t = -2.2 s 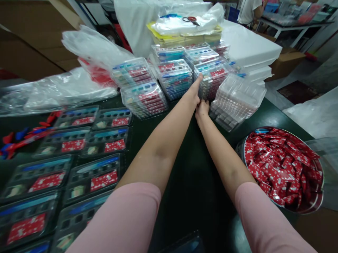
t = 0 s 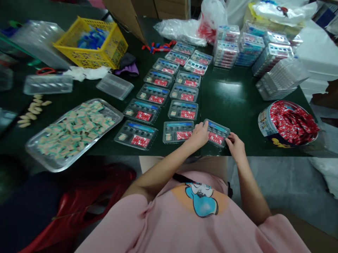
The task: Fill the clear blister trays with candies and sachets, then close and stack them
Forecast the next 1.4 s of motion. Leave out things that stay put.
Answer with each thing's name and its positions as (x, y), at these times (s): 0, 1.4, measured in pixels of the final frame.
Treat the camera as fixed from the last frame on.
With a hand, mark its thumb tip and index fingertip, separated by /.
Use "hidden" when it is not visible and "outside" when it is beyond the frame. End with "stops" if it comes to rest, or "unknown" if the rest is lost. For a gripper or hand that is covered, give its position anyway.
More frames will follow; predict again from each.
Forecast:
filled clear blister tray: (217, 134) (188, 120)
left hand: (208, 131)/(207, 120) (169, 122)/(163, 108)
right hand: (227, 139)/(229, 133) (194, 119)/(195, 110)

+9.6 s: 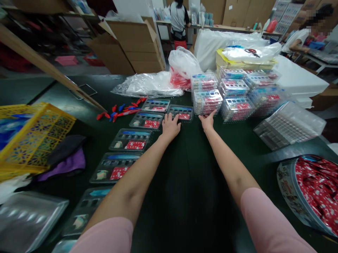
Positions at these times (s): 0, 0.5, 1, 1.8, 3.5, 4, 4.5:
left hand: (180, 124)/(178, 115) (179, 124)/(178, 116) (188, 132)/(187, 122) (181, 103)/(183, 96) unknown
right hand: (199, 116)/(215, 110) (200, 117)/(216, 111) (199, 125)/(200, 119) (202, 125)/(202, 122) (199, 126)/(196, 122) stops

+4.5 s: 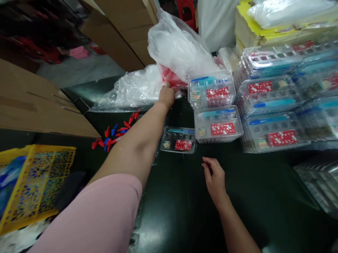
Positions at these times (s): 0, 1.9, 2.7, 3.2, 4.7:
plastic bag of red pieces: (177, 53) (179, 53) (179, 53) (179, 53) outside
stack of filled blister trays: (211, 89) (219, 88) (226, 88) (222, 90) (222, 90)
left hand: (178, 92)/(181, 89) (209, 82)/(195, 72) (237, 88)/(230, 73) (178, 73)/(143, 38) outside/(52, 71)
right hand: (206, 165)/(201, 160) (213, 149)/(229, 137) (219, 157)/(225, 145) (219, 158)/(221, 149) (211, 162)/(209, 152)

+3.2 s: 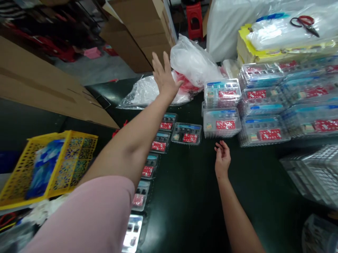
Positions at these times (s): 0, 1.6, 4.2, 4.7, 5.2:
plastic bag of red pieces: (193, 65) (74, 36) hidden hidden hidden
left hand: (192, 80)/(168, 54) (103, 86)/(121, 78) outside outside outside
right hand: (219, 148)/(221, 141) (213, 151)/(212, 144) unknown

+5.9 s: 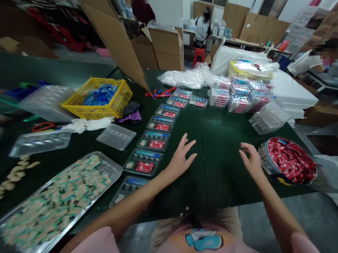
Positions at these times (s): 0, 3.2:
left hand: (195, 154)/(196, 141) (153, 95)/(153, 94)
right hand: (241, 152)/(241, 145) (207, 117)/(208, 115)

